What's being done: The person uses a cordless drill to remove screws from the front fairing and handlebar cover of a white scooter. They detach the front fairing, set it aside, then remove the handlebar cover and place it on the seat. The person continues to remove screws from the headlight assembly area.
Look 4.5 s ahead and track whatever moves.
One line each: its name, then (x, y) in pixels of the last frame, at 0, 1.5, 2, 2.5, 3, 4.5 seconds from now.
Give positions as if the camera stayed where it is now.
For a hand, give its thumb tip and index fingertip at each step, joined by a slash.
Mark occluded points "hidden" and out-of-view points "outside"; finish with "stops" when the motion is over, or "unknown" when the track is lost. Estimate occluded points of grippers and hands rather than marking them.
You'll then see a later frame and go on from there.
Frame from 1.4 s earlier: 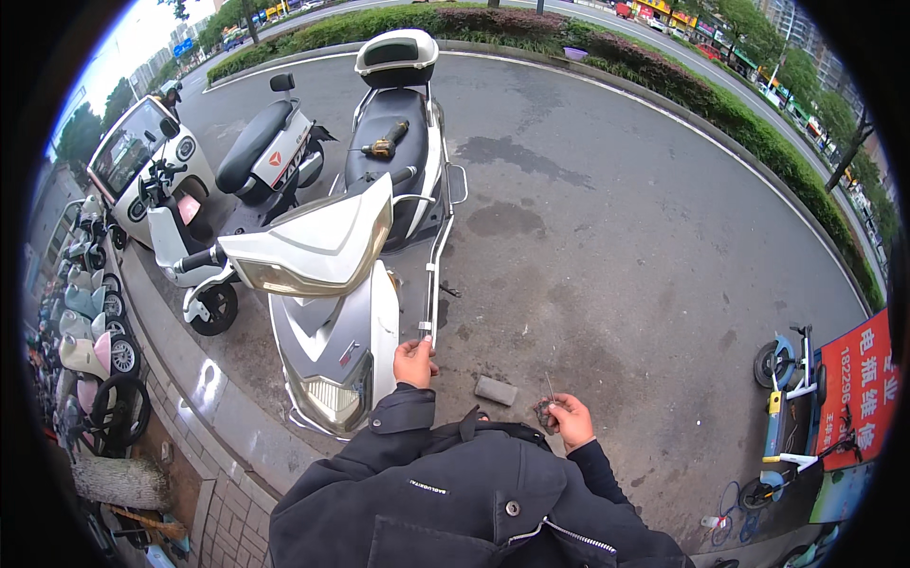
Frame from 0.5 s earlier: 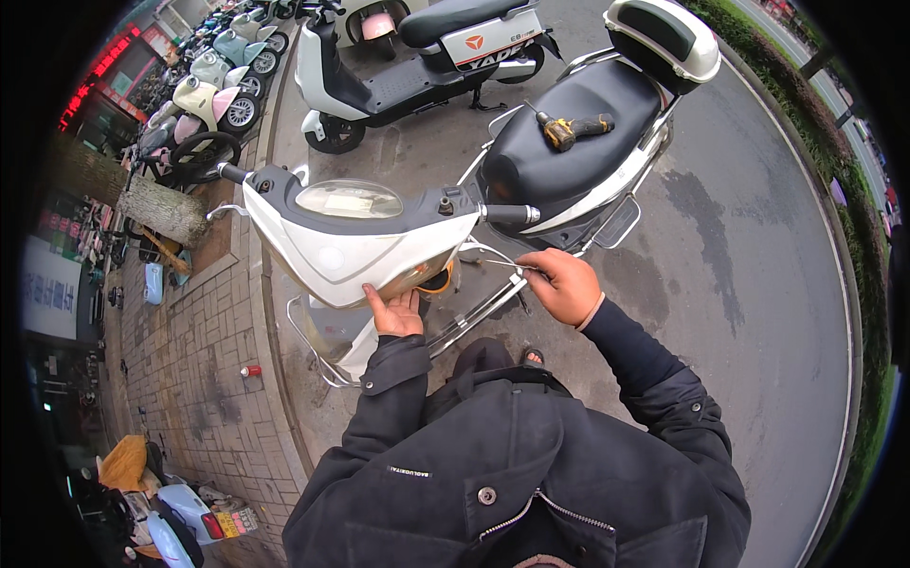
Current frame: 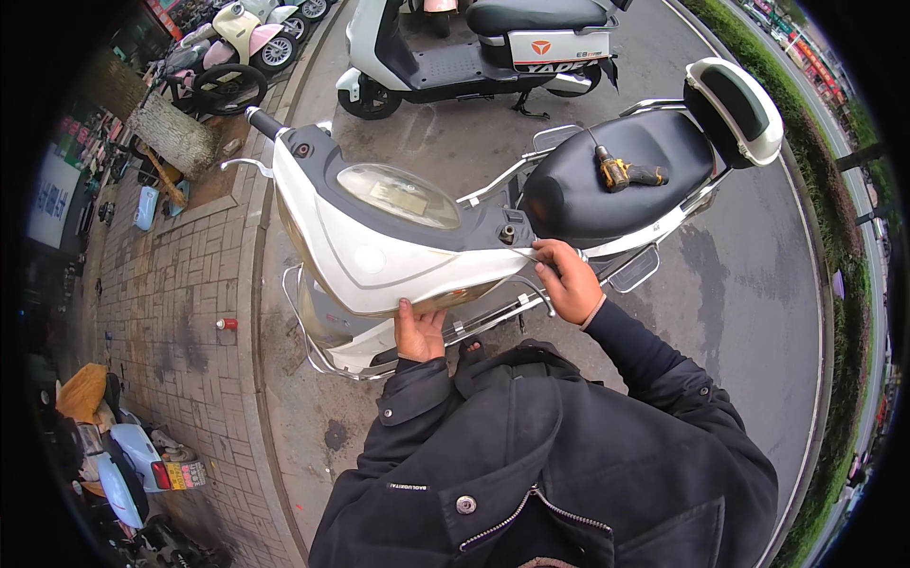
white handlebar front fairing: (373, 270) (380, 287) (373, 281) (363, 280) (352, 280) (354, 272)
thin metal pry tool: (523, 248) hidden hidden (424, 241) hidden (337, 202)
grey handlebar cover with speedometer: (398, 199) (391, 209) (399, 202) (396, 198) (400, 199) (399, 219)
left hand: (398, 302)/(410, 286) (417, 305)/(417, 297) (422, 308)/(423, 298) (403, 302)/(402, 287) (409, 306)/(407, 294) (323, 271)/(328, 268)
right hand: (540, 268)/(540, 257) (482, 252)/(474, 248) (489, 275)/(476, 264) (463, 236)/(445, 236) (452, 302)/(440, 290) (358, 196)/(349, 197)

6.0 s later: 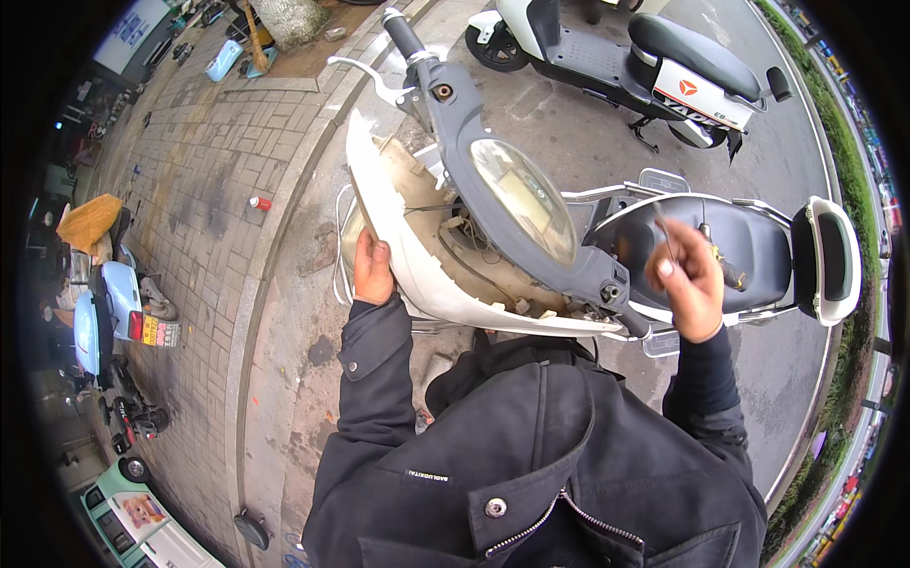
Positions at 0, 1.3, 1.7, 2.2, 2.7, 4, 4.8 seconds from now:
white handlebar front fairing: (419, 258) (450, 288) (425, 316) (403, 336) (397, 332) (394, 341) (400, 348)
thin metal pry tool: (665, 236) (564, 359) (539, 409) (523, 427) (520, 413) (544, 376) (502, 398)
left hand: (375, 242)/(379, 221) (368, 285)/(388, 262) (329, 309)/(351, 272) (321, 327)/(346, 291) (331, 325)/(356, 296) (359, 328)/(385, 309) (353, 331)/(379, 314)
right hand: (656, 265)/(645, 236) (574, 376)/(567, 362) (552, 418)/(542, 407) (532, 438)/(522, 426) (524, 433)/(510, 419) (529, 395)/(523, 387) (492, 414)/(486, 408)

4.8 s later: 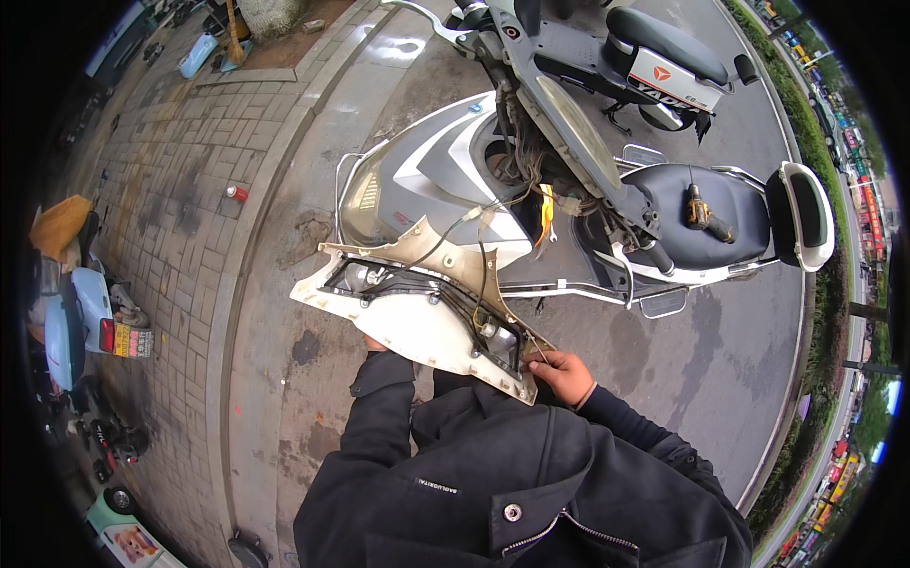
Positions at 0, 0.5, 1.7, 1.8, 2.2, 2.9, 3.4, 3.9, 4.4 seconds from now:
white handlebar front fairing: (422, 310) (426, 314) (432, 308) (433, 305) (435, 323) stops
yellow and black cordless drill: (704, 217) (704, 217) (704, 217) (704, 217) (704, 217) (704, 217) (695, 213) (687, 207) (732, 233)
thin metal pry tool: (539, 349) (540, 361) (600, 363) (593, 365) (576, 343) hidden hidden hidden hidden
right hand: (532, 367)/(522, 363) (537, 377)/(526, 373) (596, 382)/(593, 369) (593, 384)/(588, 372) (581, 364)/(578, 354) (577, 286)/(583, 280) (691, 231)/(696, 201) (698, 233)/(702, 194) (715, 258)/(741, 240)

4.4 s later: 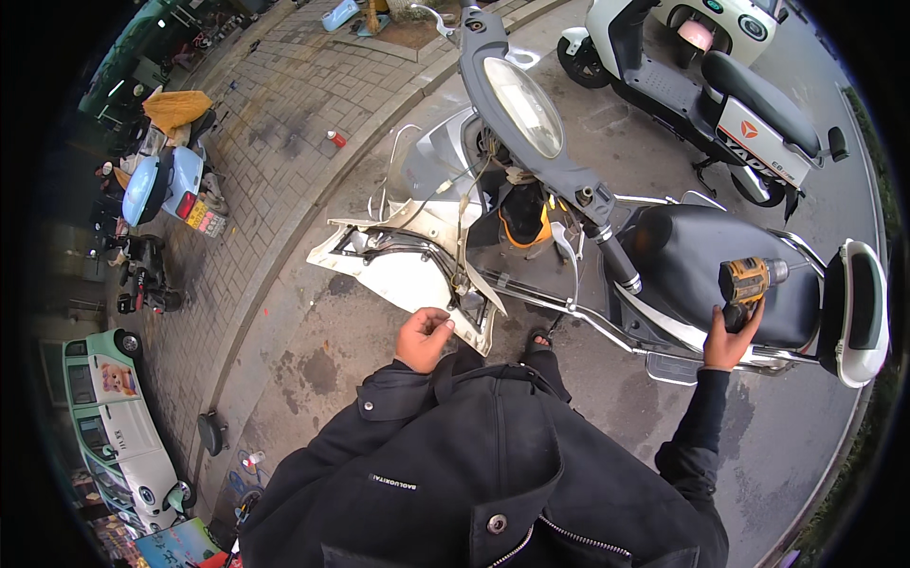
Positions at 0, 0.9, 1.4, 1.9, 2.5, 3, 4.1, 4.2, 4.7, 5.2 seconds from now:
yellow and black cordless drill: (746, 284) (416, 268) (462, 238) (482, 265) (467, 267) (487, 284) (494, 287) (493, 282) (476, 248) (472, 205)
grey handlebar cover with speedometer: (522, 109) (521, 103) (543, 99) (545, 99) (534, 104) (529, 103) (542, 99) stops
left hand: (450, 326)/(448, 316) (426, 300)/(434, 276) (460, 268)/(469, 244) (479, 295)/(475, 259) (474, 298)/(471, 275) (483, 317)/(483, 284) (489, 313)/(484, 283) (487, 309)/(482, 278) (470, 278)/(470, 248) (468, 231)/(473, 206)
right hand: (718, 308)/(758, 297) (561, 171)/(577, 115) (594, 178)/(599, 133) (608, 187)/(602, 140) (596, 174)/(585, 129) (584, 173)/(584, 127) (603, 174)/(603, 137) (604, 175)/(605, 138) (601, 182)/(599, 144) (598, 187)/(598, 144)

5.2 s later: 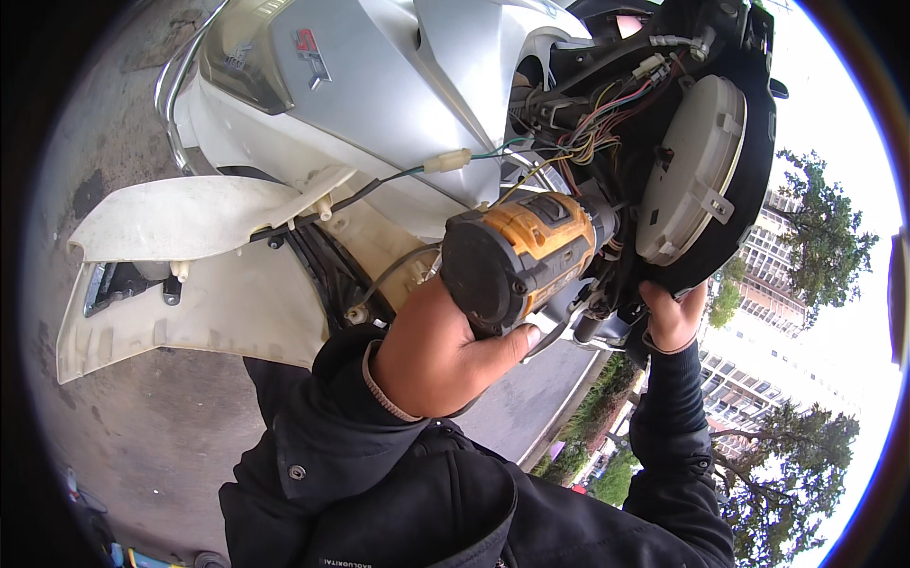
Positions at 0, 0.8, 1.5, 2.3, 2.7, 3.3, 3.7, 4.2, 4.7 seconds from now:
yellow and black cordless drill: (523, 258) (565, 206) (565, 190) (559, 225) (475, 323) (392, 383) (417, 387) (442, 362) (464, 349)
grey handlebar cover with speedometer: (697, 173) (698, 173) (699, 174) (705, 169) (703, 167) (713, 156) (709, 153) (713, 157) (702, 154)
left hand: (528, 337)/(537, 275) (593, 296)/(585, 229) (588, 291)/(587, 232) (562, 326)/(576, 251) (469, 427)/(486, 345) (402, 452)/(408, 394) (429, 447)/(433, 417) (450, 426)/(455, 378) (476, 414)/(483, 358)
right hand: (648, 287)/(671, 235) (649, 286)/(665, 237) (648, 289)/(669, 239) (656, 282)/(676, 229) (646, 278)/(676, 223) (644, 291)/(663, 241) (641, 288)/(648, 248) (645, 288)/(654, 248) (630, 288)/(642, 253)

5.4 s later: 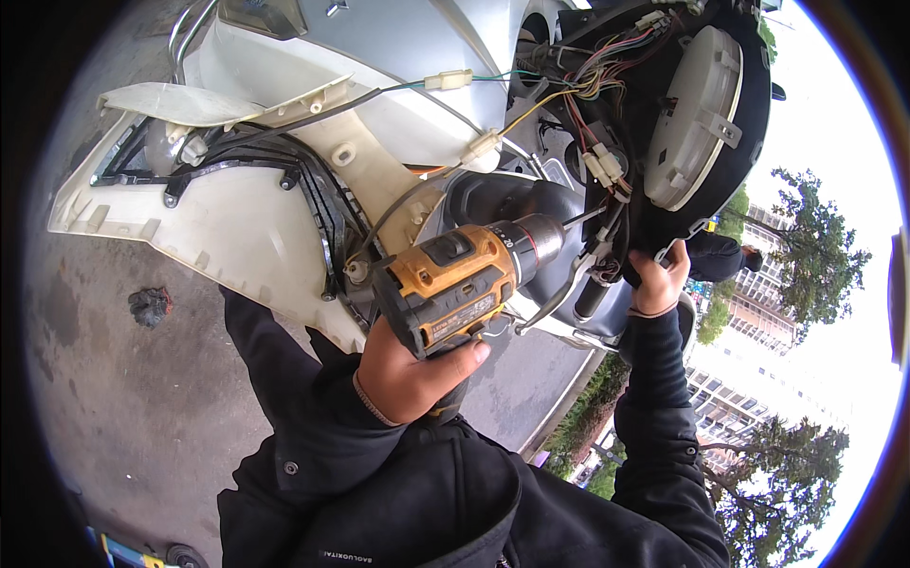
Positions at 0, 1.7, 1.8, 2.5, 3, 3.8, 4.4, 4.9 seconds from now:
yellow and black cordless drill: (458, 281) (515, 218) (515, 218) (540, 220) (551, 161) (590, 163) (554, 326) (566, 408)
left hand: (477, 348)/(481, 293) (521, 299)/(532, 242) (522, 299)/(533, 242) (547, 283)/(553, 243) (549, 234)/(558, 187) (635, 237)/(615, 173) (528, 390)/(567, 330) (469, 455)/(536, 405)
right hand: (635, 254)/(646, 215) (626, 266)/(637, 235) (626, 266)/(637, 236) (624, 268)/(637, 240) (626, 268)/(643, 234) (621, 274)/(641, 236) (619, 320)/(680, 283) (482, 415)/(512, 345)

